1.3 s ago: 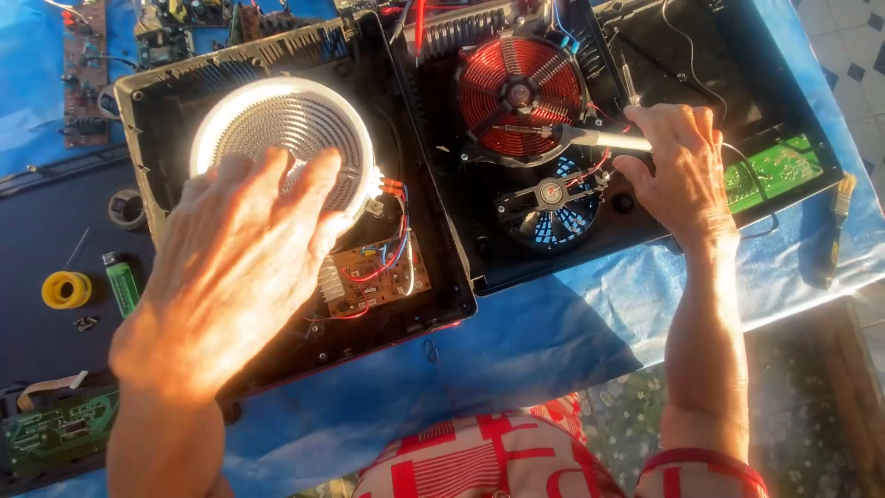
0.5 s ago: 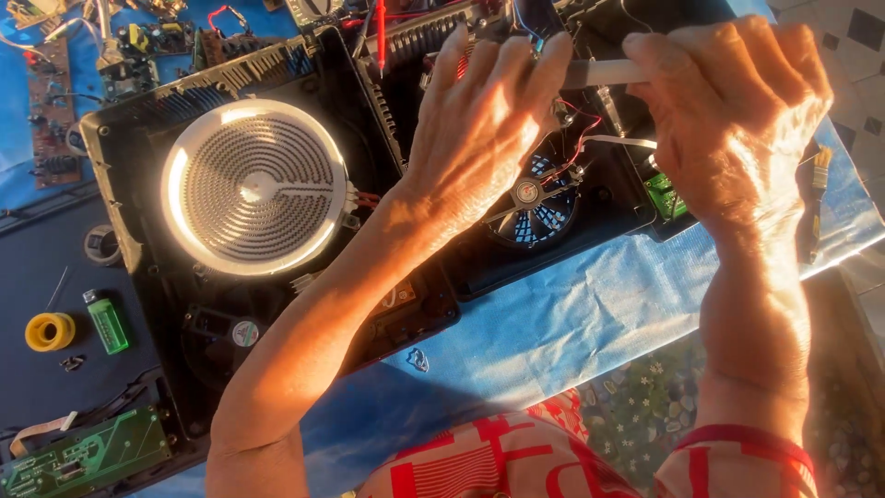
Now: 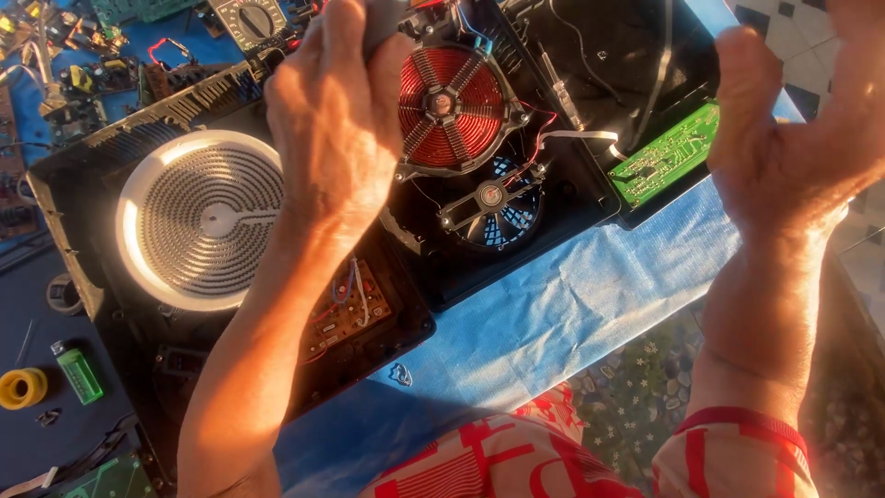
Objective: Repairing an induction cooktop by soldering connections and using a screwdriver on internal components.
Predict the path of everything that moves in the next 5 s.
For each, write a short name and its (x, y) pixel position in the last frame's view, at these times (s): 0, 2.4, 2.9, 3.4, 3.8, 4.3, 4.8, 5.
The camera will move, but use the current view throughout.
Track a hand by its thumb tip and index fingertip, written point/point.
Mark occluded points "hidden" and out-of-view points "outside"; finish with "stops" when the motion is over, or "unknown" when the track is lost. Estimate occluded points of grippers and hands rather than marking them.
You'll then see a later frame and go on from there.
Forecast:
grey-handled soldering iron: (380, 17) (594, 99) (609, 96) (643, 100) (754, 87) (842, 103) (815, 116) (811, 116)
right hand: (744, 28)/outside (641, 86)/(615, 95) (656, 85)/(633, 95) (695, 111)/(660, 102) (800, 130)/(772, 79) (856, 131)/(859, 110) (849, 140)/(823, 115) (853, 141)/(825, 113)

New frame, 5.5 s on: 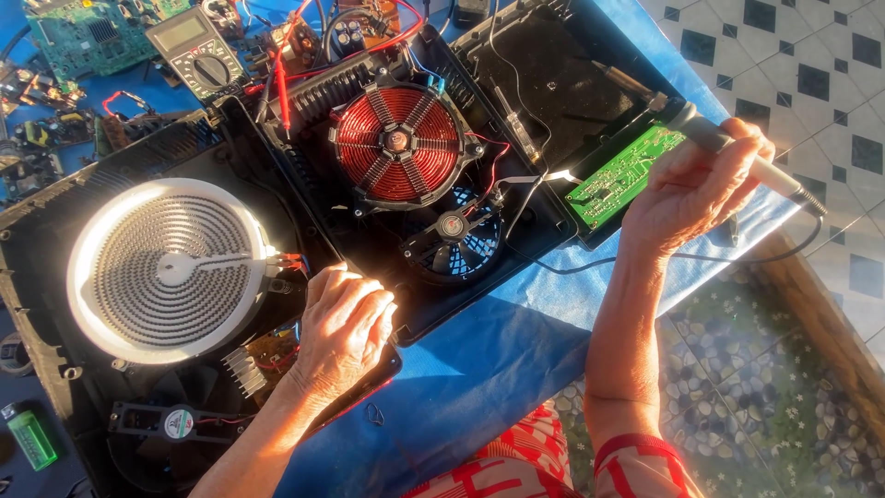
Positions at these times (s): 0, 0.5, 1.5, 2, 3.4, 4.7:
grey-handled soldering iron: (708, 134) (609, 159) (571, 181) (570, 181) (559, 162) (550, 154)
right hand: (743, 148)/(722, 136) (634, 139)/(613, 142) (561, 165)/(559, 170) (560, 167)/(556, 172) (528, 152)/(533, 147) (543, 145)/(538, 141)

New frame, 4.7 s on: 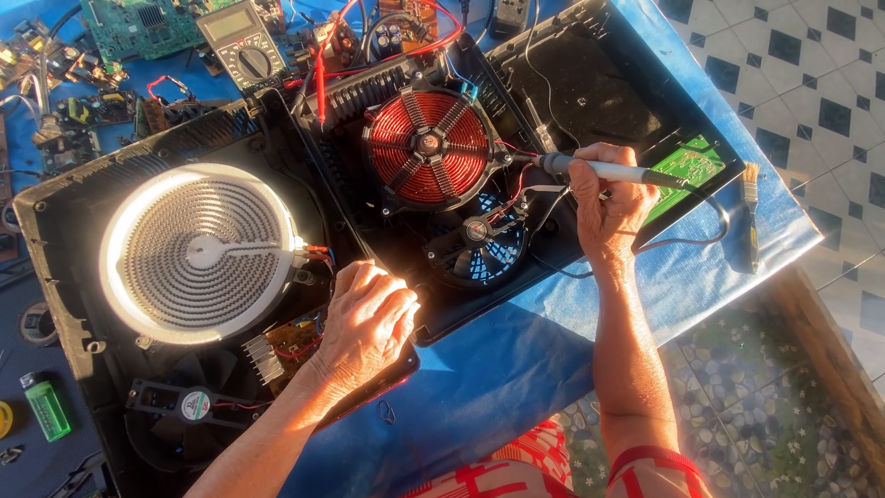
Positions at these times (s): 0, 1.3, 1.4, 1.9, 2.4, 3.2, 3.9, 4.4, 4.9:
grey-handled soldering iron: (585, 167) (741, 101) (745, 52) (692, 37) (657, 28) (602, 77) (683, 77) (648, 71) (627, 68)
left hand: (418, 300)/(414, 300) (397, 293)/(401, 312) (399, 293)/(403, 313) (414, 300)/(417, 303) (413, 299)/(412, 306) (419, 298)/(417, 304) (412, 296)/(416, 263) (518, 218)/(520, 229) (454, 387)/(450, 401)
right hand: (578, 158)/(573, 155) (754, 93)/(746, 90) (764, 50)/(752, 43) outside (674, 3)/(643, 23) (658, 76)/(643, 78) (713, 95)/(729, 82) (571, 216)/(559, 228) (659, 83)/(642, 78)

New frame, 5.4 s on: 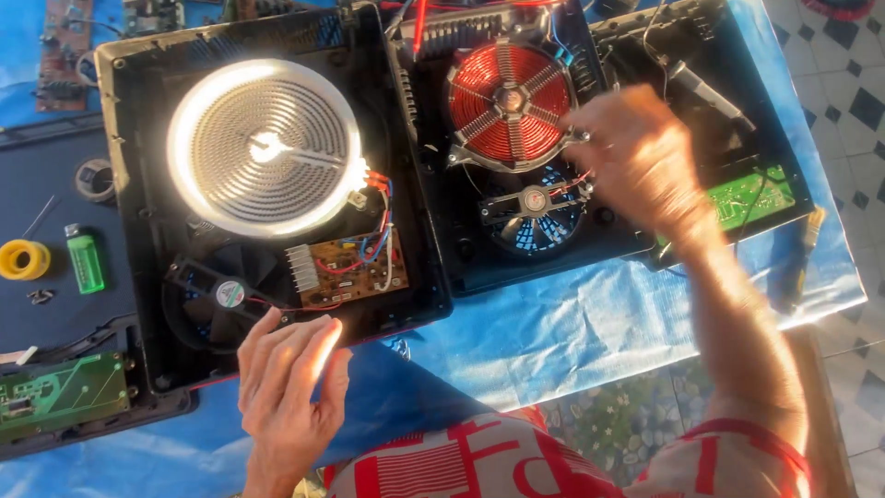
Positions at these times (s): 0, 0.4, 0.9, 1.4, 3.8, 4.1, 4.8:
small paintbrush: (805, 256) (805, 256) (805, 256) (810, 252) outside (878, 257) (804, 258)
left hand: (344, 350)/(340, 328) (386, 359)/(380, 336) (354, 357)/(348, 344) (337, 353)/(336, 338) unknown
right hand: (570, 141)/(569, 119) (788, 157)/(773, 148) (876, 232)/(850, 231) (799, 274)/(803, 278) outside outside (761, 240)/(727, 262)

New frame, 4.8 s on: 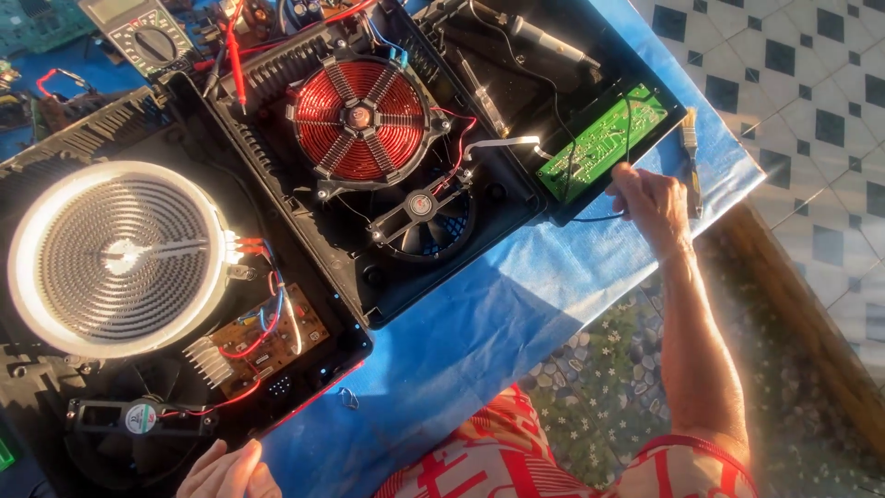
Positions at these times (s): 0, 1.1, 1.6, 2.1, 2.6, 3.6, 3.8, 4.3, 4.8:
grey-handled soldering iron: (536, 36) (537, 44) (585, 53) (591, 62) (507, 136) hidden hidden hidden hidden
small metal wire clip: (348, 398) (348, 398) (348, 398) (348, 398) (348, 398) (346, 413) (346, 416) (300, 422) outside
left hand: (249, 465)/(248, 446) (271, 453)/(266, 439) (262, 450)/(262, 436) (236, 472)/(229, 453) outside/(200, 486) (303, 469)/(291, 455) (308, 470)/(289, 453) (245, 486)/(239, 476) outside
right hand: (634, 167)/(619, 195) (577, 53)/(575, 48) (627, 68)/(631, 95) (655, 71)/(626, 69) (400, 410)/(385, 390) (344, 426)/(334, 433) (313, 449)/(309, 452) (261, 447)/(259, 451) (274, 487)/(270, 484)

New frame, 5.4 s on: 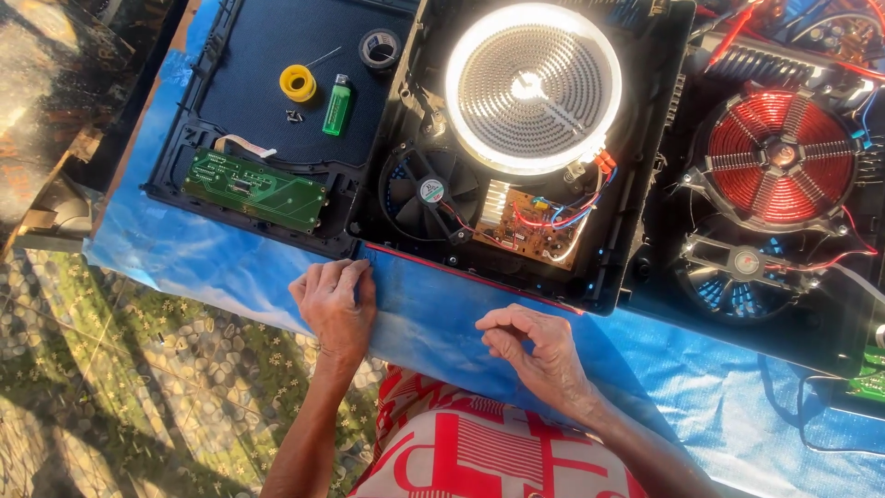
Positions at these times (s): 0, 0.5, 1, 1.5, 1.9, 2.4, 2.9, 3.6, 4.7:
left hand: (365, 265)/(367, 264) (368, 260)/(367, 260) (349, 269)/(367, 276) (422, 218)/(425, 196) (418, 207)/(420, 196) (146, 135)/(130, 113) (158, 156)/(145, 147) (326, 237)/(308, 215) (565, 315)/(568, 295)
right hand: (487, 331)/(480, 328) (488, 334)/(480, 329) (491, 335)/(480, 326) (664, 328)/(601, 305) (730, 321)/(714, 317) (724, 310)/(713, 309) (727, 311)/(718, 310) (674, 287)/(660, 287) outside

